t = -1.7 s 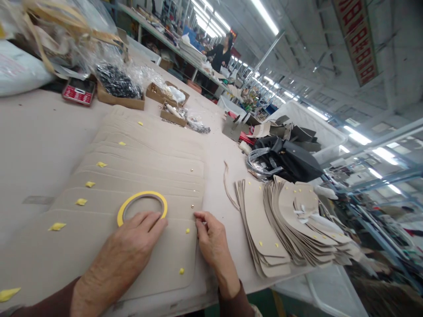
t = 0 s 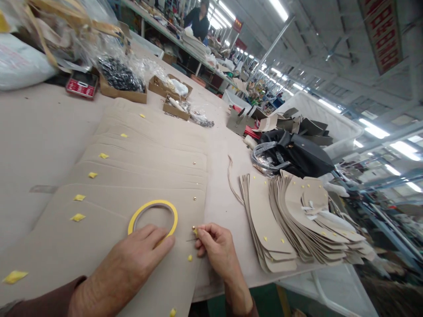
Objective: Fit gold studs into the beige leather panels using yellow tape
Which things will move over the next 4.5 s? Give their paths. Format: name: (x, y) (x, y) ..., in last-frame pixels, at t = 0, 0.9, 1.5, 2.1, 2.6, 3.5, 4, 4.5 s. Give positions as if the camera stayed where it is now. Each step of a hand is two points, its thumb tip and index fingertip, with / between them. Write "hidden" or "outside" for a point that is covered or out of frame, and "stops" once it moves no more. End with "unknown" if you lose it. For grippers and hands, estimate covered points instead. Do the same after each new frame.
yellow tape roll: (153, 224) (154, 221) (141, 219) (146, 223) (152, 221) (157, 223) (152, 220) (151, 222)
beige leather panel: (93, 266) (93, 266) (79, 271) (62, 280) hidden hidden hidden hidden
left hand: (159, 246)/(170, 249) (156, 242)/(169, 247) (149, 236)/(165, 236) (154, 250)/(167, 230) (161, 239)/(169, 249) (157, 245)/(170, 249) (159, 238)/(170, 243) (163, 241)/(172, 219)
right hand: (195, 228)/(194, 235) (198, 231)/(192, 233) (192, 240)/(186, 248) (172, 242)/(163, 246) (184, 230)/(179, 237) (194, 214)/(193, 216) (190, 213)/(185, 219) (181, 233)/(171, 231)

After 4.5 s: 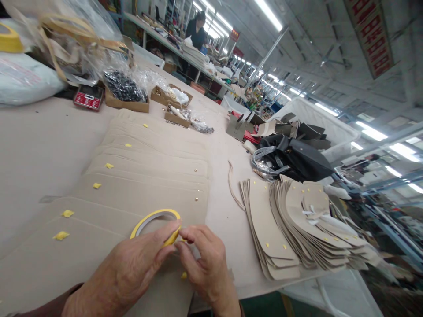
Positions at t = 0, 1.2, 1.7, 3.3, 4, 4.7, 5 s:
yellow tape roll: (156, 230) (153, 219) (153, 220) (158, 224) (168, 216) (163, 218) (159, 218)
left hand: (168, 249)/(176, 227) (161, 236)/(168, 243) (160, 240)/(169, 244) (169, 235)/(172, 248) (171, 233)/(177, 241) (167, 233)/(175, 239) (165, 232)/(174, 239)
right hand: (185, 240)/(175, 239) (193, 226)/(192, 232) (196, 228)/(196, 226) (190, 237)/(180, 242) (196, 205)/(191, 210) (196, 207)/(191, 210) (195, 203)/(191, 203)

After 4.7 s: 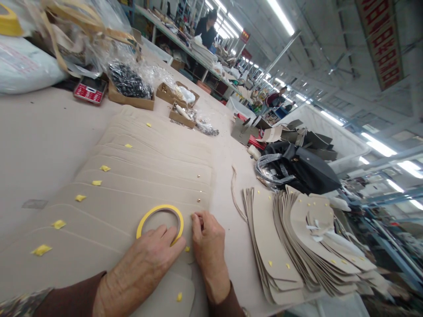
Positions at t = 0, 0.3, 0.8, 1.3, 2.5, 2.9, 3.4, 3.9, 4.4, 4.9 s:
yellow tape roll: (160, 227) (156, 228) (149, 202) (158, 231) (157, 222) (158, 221) (157, 223) (159, 228) (158, 233) (165, 222)
left hand: (164, 245)/(172, 252) (161, 244)/(170, 252) (155, 217)/(166, 219) (171, 249)/(186, 228) (160, 242)/(168, 252) (160, 245)/(170, 251) (160, 243)/(170, 249) (173, 248)/(188, 230) (171, 250)/(178, 253) (174, 238)/(178, 248)
right hand: (197, 217)/(191, 220) (196, 213)/(192, 212) (207, 222)/(197, 216) (185, 250)/(179, 242) (195, 237)/(193, 242) (193, 233)/(187, 237) (194, 236)/(188, 239) (191, 244)/(184, 242) (188, 250)/(177, 257) (194, 224)/(192, 229)

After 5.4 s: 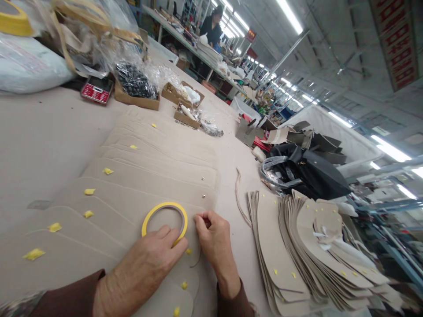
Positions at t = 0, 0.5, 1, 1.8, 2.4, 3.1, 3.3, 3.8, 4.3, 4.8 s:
yellow tape roll: (165, 224) (163, 223) (157, 202) (154, 207) (158, 231) (167, 228) (166, 217) (165, 213) (163, 214) (166, 210)
left hand: (166, 246)/(174, 255) (164, 248)/(174, 254) (162, 221)/(172, 225) (159, 227)/(166, 233) (170, 247)/(186, 229) (174, 248)/(183, 260) (176, 235)/(182, 244) (172, 234)/(177, 242) (170, 231)/(176, 240) (172, 230)/(180, 237)
right hand: (199, 216)/(194, 221) (199, 220)/(193, 221) (208, 210)/(200, 205) (192, 248)/(184, 249) (185, 247)/(175, 244) (194, 239)/(191, 245) (204, 231)/(203, 233) (200, 230)/(194, 237) (202, 234)/(197, 238) (196, 241)/(190, 246)

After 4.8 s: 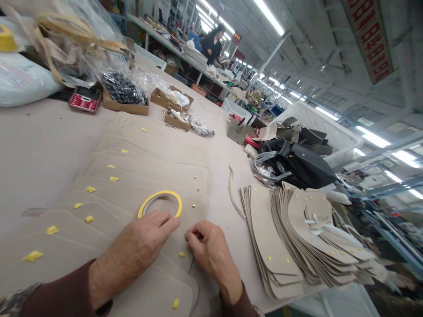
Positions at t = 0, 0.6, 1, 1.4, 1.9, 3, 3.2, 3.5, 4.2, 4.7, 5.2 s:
yellow tape roll: (160, 209) (165, 221) (163, 219) (168, 216) (166, 216) (166, 223) (167, 223) (164, 225) (167, 199) (165, 206) (166, 206)
left hand: (166, 226)/(175, 233) (173, 238)/(187, 229) (171, 230)/(177, 241) (174, 232)/(179, 239) (171, 235)/(176, 241) (178, 237)/(190, 218) (177, 239)/(189, 228) (173, 235)/(178, 246) (177, 215)/(179, 222) (174, 221)/(179, 229) (173, 222)/(179, 229)
right hand: (192, 237)/(185, 242) (189, 238)/(177, 244) (191, 233)/(183, 237) (199, 212)/(196, 218) (197, 214)/(196, 211) (189, 235)/(181, 234) (188, 237)/(179, 243) (193, 239)/(183, 244) (205, 208)/(204, 211) (196, 229)/(192, 235) (200, 230)/(198, 229)

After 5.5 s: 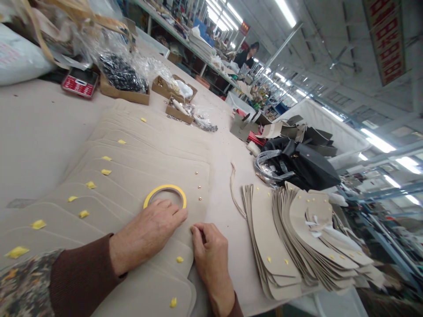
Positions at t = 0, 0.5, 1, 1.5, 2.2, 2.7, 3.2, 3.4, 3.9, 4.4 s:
yellow tape roll: (165, 203) (172, 207) (175, 212) (174, 205) (166, 201) (166, 200) (169, 210) (170, 211) (170, 205) (159, 192)
left hand: (173, 219)/(177, 228) (185, 221)/(199, 209) (182, 229)/(193, 233) (179, 221)/(184, 232) (170, 221)/(176, 227) (172, 218)/(178, 226) (180, 223)/(197, 208) (180, 228)/(195, 220) (178, 219)/(180, 230) (168, 211)/(172, 215)
right hand: (197, 229)/(190, 232) (197, 230)/(191, 231) (198, 232)/(188, 239) (197, 213)/(197, 218) (200, 207)/(200, 206) (198, 207)/(193, 212) (195, 224)/(187, 221) (193, 227)/(182, 235) (195, 217)/(192, 220) (194, 212)/(192, 216)

